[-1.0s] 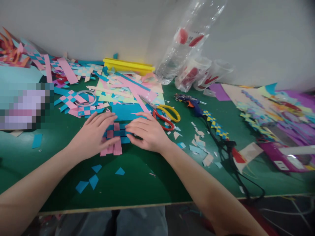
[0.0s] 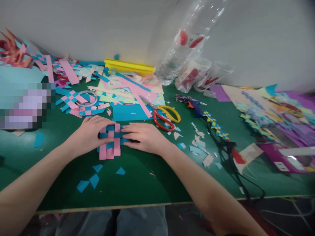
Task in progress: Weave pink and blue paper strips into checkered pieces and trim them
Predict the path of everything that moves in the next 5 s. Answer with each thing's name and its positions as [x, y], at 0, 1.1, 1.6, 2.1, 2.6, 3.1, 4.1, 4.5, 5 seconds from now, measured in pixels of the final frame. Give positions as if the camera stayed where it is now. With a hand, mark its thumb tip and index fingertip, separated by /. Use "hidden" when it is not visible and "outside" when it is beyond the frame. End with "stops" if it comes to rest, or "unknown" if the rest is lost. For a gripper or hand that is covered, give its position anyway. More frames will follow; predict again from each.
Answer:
pink and blue woven paper piece: [113, 139] [117, 138] [117, 138] [115, 140] [116, 140] [120, 141] [118, 139] [118, 139] [114, 139]
left hand: [115, 137]/[115, 124] [111, 148]/[118, 123] [110, 144]/[114, 120] [104, 126]/[99, 131] [109, 126]/[109, 125] [126, 134]/[127, 123] [121, 139]/[124, 127] [120, 139]/[124, 126] [114, 133]/[118, 125]
right hand: [124, 144]/[122, 139] [124, 145]/[120, 129] [123, 146]/[120, 126] [120, 154]/[116, 124] [123, 133]/[122, 121] [131, 119]/[126, 120] [127, 131]/[122, 132] [129, 128]/[128, 132] [120, 132]/[120, 135]

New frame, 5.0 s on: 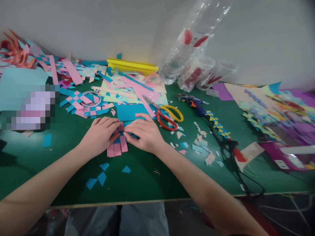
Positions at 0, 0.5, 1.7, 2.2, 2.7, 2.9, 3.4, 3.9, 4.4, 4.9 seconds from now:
pink and blue woven paper piece: [120, 139] [117, 142] [120, 125] [117, 126] [119, 128] [119, 129] [117, 126] [115, 131] [111, 131] [110, 129]
left hand: [120, 133]/[122, 125] [114, 131]/[116, 122] [111, 123]/[106, 106] [119, 130]/[116, 116] [111, 126]/[113, 122] [111, 124]/[111, 122] [107, 120]/[104, 118] [115, 130]/[111, 112] [110, 125]/[111, 122] [107, 121]/[107, 119]
right hand: [126, 132]/[126, 135] [134, 121]/[130, 128] [124, 125]/[128, 118] [125, 128]/[124, 120] [122, 132]/[122, 125] [127, 127]/[123, 127] [128, 124]/[125, 126] [123, 130]/[120, 133] [123, 131]/[118, 132] [123, 130]/[121, 123]

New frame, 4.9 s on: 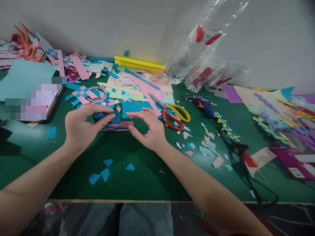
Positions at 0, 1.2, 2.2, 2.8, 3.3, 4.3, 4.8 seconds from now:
pink and blue woven paper piece: [116, 123] [122, 117] [122, 119] [124, 122] stops
left hand: [113, 114]/[114, 112] [110, 112]/[108, 108] [113, 114]/[115, 114] [121, 120]/[120, 110] [122, 122]/[123, 121] [124, 123]/[120, 124] [121, 121]/[120, 126]
right hand: [129, 125]/[127, 118] [136, 118]/[132, 120] [129, 125]/[129, 117] [127, 125]/[131, 127] [125, 127]/[126, 126] [128, 124]/[130, 121] [125, 129]/[127, 123]

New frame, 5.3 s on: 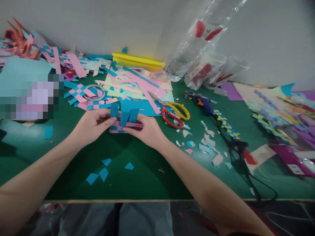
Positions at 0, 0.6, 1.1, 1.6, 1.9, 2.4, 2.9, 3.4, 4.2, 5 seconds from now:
pink and blue woven paper piece: [123, 121] [117, 122] [113, 122] [110, 120] [110, 122] [122, 106] [127, 115] [128, 124] [136, 123] [126, 116]
left hand: [119, 120]/[119, 120] [118, 118]/[114, 120] [116, 117]/[114, 116] [112, 111]/[110, 110] [112, 110]/[111, 110] [116, 116]/[114, 114] [115, 119]/[116, 118] [125, 128]/[127, 121] [126, 130]/[127, 124] [118, 120]/[114, 120]
right hand: [122, 129]/[124, 123] [124, 125]/[125, 122] [125, 125]/[122, 124] [121, 132]/[122, 120] [122, 130]/[122, 130] [131, 116]/[130, 116] [129, 122]/[132, 107] [131, 123]/[130, 124] [139, 114]/[138, 115] [131, 120]/[132, 110]

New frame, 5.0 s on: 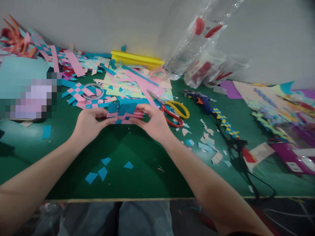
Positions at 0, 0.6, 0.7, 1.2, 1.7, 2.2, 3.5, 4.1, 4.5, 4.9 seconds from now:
pink and blue woven paper piece: [125, 115] [123, 115] [123, 115] [123, 115] [122, 117] [123, 118] [117, 107] stops
left hand: [117, 119]/[113, 119] [113, 113]/[114, 115] [113, 113]/[113, 117] [113, 114]/[113, 119] [118, 118]/[116, 119] [120, 123]/[118, 119] [119, 116]/[120, 113] [120, 122]/[122, 115] [119, 118]/[119, 115] [120, 119]/[123, 112]
right hand: [130, 119]/[131, 109] [132, 115]/[130, 119] [132, 115]/[130, 116] [132, 117]/[131, 117] [130, 119]/[130, 122] [127, 126]/[132, 127] [128, 123]/[128, 121] [127, 124]/[128, 122] [128, 121]/[129, 120] [129, 122]/[132, 125]

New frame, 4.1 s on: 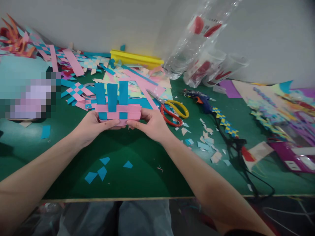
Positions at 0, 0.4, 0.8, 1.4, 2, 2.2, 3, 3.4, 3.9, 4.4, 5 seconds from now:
pink and blue woven paper piece: [116, 109] [116, 106] [116, 107] [115, 110] [114, 110] [114, 109] [114, 120] [113, 120] [111, 120] [113, 114] [120, 116]
left hand: [120, 122]/[121, 114] [118, 118]/[118, 114] [119, 119]/[122, 111] [110, 113]/[121, 112] [115, 116]/[121, 110] [117, 117]/[120, 110] [109, 113]/[122, 110] [111, 112]/[120, 107] [115, 114]/[119, 106] [119, 123]/[117, 117] [119, 123]/[117, 116]
right hand: [126, 124]/[128, 121] [127, 121]/[129, 120] [128, 122]/[131, 124] [127, 124]/[131, 126] [128, 125]/[130, 126] [130, 117]/[132, 115] [130, 125]/[133, 127] [129, 123]/[131, 125] [126, 125]/[128, 124] [127, 120]/[129, 121] [128, 119]/[127, 119]

